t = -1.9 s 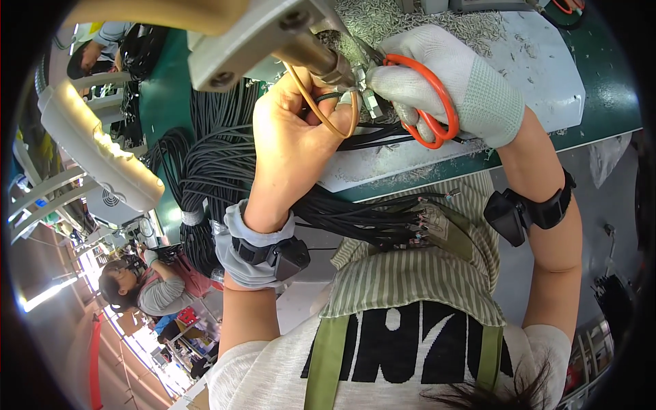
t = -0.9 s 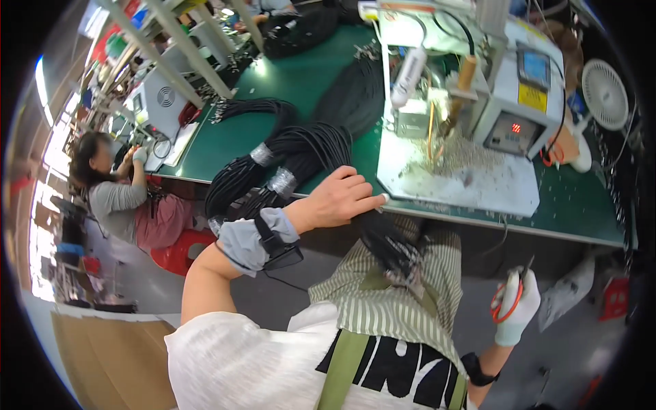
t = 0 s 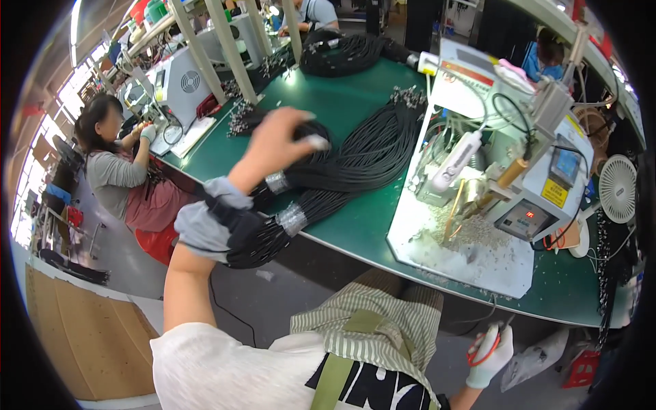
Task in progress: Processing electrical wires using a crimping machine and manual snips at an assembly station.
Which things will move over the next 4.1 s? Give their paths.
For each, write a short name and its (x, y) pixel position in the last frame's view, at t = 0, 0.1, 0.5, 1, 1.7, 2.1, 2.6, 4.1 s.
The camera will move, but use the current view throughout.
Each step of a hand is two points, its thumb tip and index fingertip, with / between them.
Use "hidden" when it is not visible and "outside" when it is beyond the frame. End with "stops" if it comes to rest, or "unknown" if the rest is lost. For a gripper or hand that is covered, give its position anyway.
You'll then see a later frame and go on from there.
orange-handled snips: (488, 344) (478, 330) (454, 328) (404, 306) (368, 246) (384, 160) (384, 158) (489, 347)
large bundle of black cables with metal plugs: (343, 176) (343, 176) (341, 176) (350, 161) (357, 156) (354, 159) (322, 170) (381, 226)
left hand: (318, 146)/(301, 119) (358, 183)/(357, 135) (359, 172)/(353, 155) (385, 140)/(383, 145) (381, 115)/(376, 121) (365, 98)/(365, 114) (185, 75)/(200, 82) (424, 345)/(446, 334)
right hand: (496, 327)/(490, 329) (486, 313)/(481, 315) (456, 316)/(458, 316) (402, 291)/(407, 286) (360, 236)/(367, 229) (399, 143)/(386, 138) (397, 141)/(390, 140) (488, 340)/(493, 317)

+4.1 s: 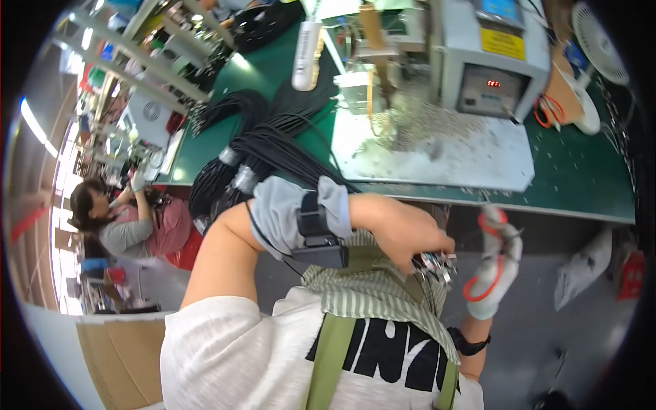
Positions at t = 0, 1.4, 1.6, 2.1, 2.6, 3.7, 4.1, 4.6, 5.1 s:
orange-handled snips: (488, 261) (389, 266) (380, 240) (382, 237) (429, 244) (440, 235) (435, 200) (409, 214) (415, 220)
large bundle of black cables with metal plugs: (282, 152) (278, 149) (278, 151) (272, 155) (279, 157) (283, 152) (287, 141) (298, 135) (300, 135)
left hand: (407, 271)/(437, 253) (402, 169)/(397, 180) (399, 165)/(397, 175) (404, 174)/(402, 185) (387, 230)/(391, 226) (382, 207)/(396, 193) (384, 210)/(394, 190) (397, 185)/(390, 170) (395, 191)/(393, 177)
right hand: (480, 252)/(485, 220) (381, 251)/(380, 233) (376, 243)/(369, 224) (381, 257)/(372, 243) (414, 235)/(411, 227) (417, 229)/(415, 238) (410, 204)/(419, 207) (416, 203)/(419, 180) (401, 208)/(409, 200)

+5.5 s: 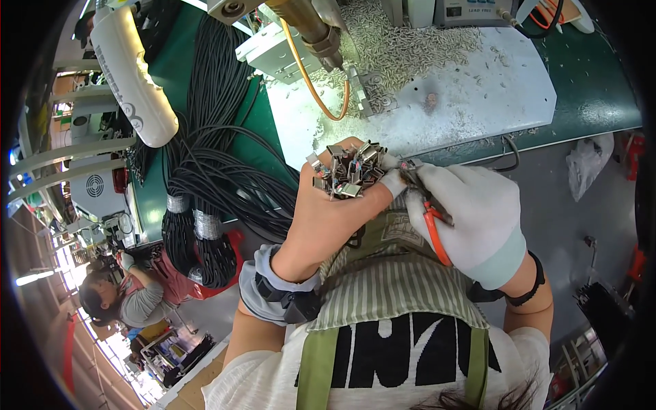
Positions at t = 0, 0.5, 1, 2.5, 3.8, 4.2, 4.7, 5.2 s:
orange-handled snips: (432, 217) (431, 219) (431, 113) (397, 91) (480, 252) (490, 226) (424, 214) (422, 211)
large bundle of black cables with metal plugs: (228, 182) (224, 179) (210, 163) (216, 154) (211, 191) (226, 176) (214, 171) (215, 171)
left hand: (399, 184)/(386, 170) (384, 184)/(380, 178) (327, 102)/(331, 108) (346, 101)/(341, 92) (399, 257)/(413, 216) (405, 239)/(418, 206) (378, 172)/(385, 158) (378, 173)/(386, 162)
right hand: (427, 196)/(428, 171) (408, 214)/(409, 211) (396, 96)/(410, 116) (365, 82)/(385, 103) (444, 242)/(452, 249) (461, 217)/(456, 228) (419, 190)/(421, 165) (417, 183)/(419, 158)

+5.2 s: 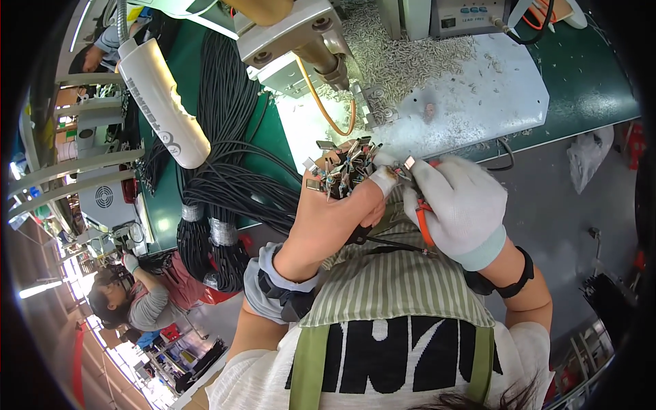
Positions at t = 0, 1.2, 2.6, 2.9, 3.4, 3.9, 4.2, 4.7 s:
orange-handled snips: (421, 213) (427, 213) (397, 107) (412, 107) (398, 174) (377, 105) stops
large bundle of black cables with metal plugs: (234, 187) (231, 192) (227, 162) (237, 171) (233, 169) (223, 181) (226, 158) (225, 158)
left hand: (380, 182)/(387, 172) (365, 174)/(359, 169) (342, 113)/(341, 114) (348, 116)/(347, 126) (330, 171)/(336, 166) (336, 113)/(335, 110) (331, 112)/(330, 112) (334, 110)/(332, 115)
right hand: (416, 188)/(417, 166) (404, 197)/(405, 190) (369, 103)/(385, 117) (377, 109)/(390, 114) (374, 173)/(389, 163) (353, 96)/(367, 108) stops

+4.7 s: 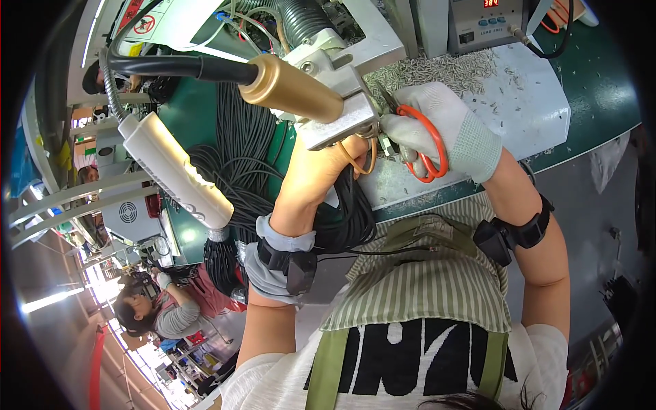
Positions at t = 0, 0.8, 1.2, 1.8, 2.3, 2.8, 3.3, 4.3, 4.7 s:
orange-handled snips: (415, 133) (437, 240) (461, 264) (455, 282) (448, 270) (435, 161) (418, 131) (443, 157) (435, 234)
large bundle of black cables with metal plugs: (249, 195) (250, 233) (254, 253) (268, 249) (263, 243) (245, 217) (250, 196) (249, 214) (252, 227)
left hand: (366, 139)/(363, 144) (406, 260)/(403, 247) (402, 266)/(400, 248) (423, 258)/(413, 244) (415, 239)/(400, 223) (351, 150)/(351, 145) (371, 142)/(361, 129) (349, 147)/(354, 149) (394, 247)/(396, 231)
right hand: (385, 125)/(400, 137) (414, 236)/(427, 237) (436, 260)/(445, 258) (440, 267)/(443, 258) (441, 250)/(444, 245) (413, 153)/(427, 159) (386, 131)/(407, 136) (417, 146)/(431, 158) (417, 224)/(424, 223)

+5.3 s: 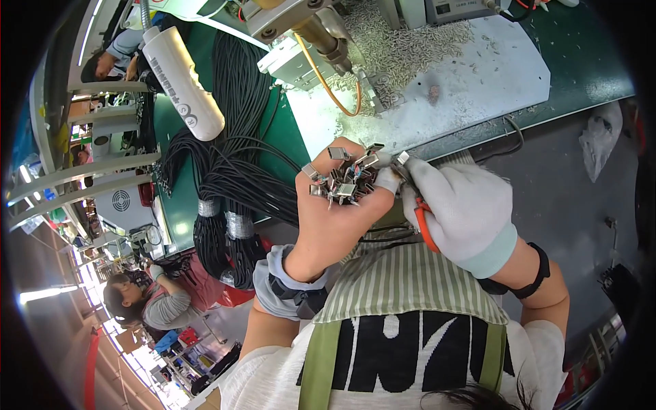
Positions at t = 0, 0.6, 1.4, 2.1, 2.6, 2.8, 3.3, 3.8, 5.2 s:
orange-handled snips: (422, 215) (427, 210) (433, 117) (402, 87) (403, 84) (410, 90) (411, 178) (461, 185) (448, 199)
large bundle of black cables with metal plugs: (243, 182) (246, 181) (239, 172) (243, 149) (242, 149) (244, 140) (255, 158) (229, 169) (248, 177)
left hand: (384, 185)/(375, 157) (394, 179)/(378, 156) (345, 107)/(345, 106) (355, 105)/(348, 99) (357, 102)/(355, 99) (350, 110)/(353, 112) (368, 187)/(366, 169) (380, 195)/(378, 171) (406, 173)/(394, 159)
right hand: (415, 185)/(422, 173) (419, 184)/(423, 173) (404, 106)/(415, 120) (371, 87)/(384, 89) (371, 81)/(385, 93) (376, 86)/(390, 94) (396, 145)/(409, 141) (431, 169)/(433, 177) (431, 183)/(429, 170)

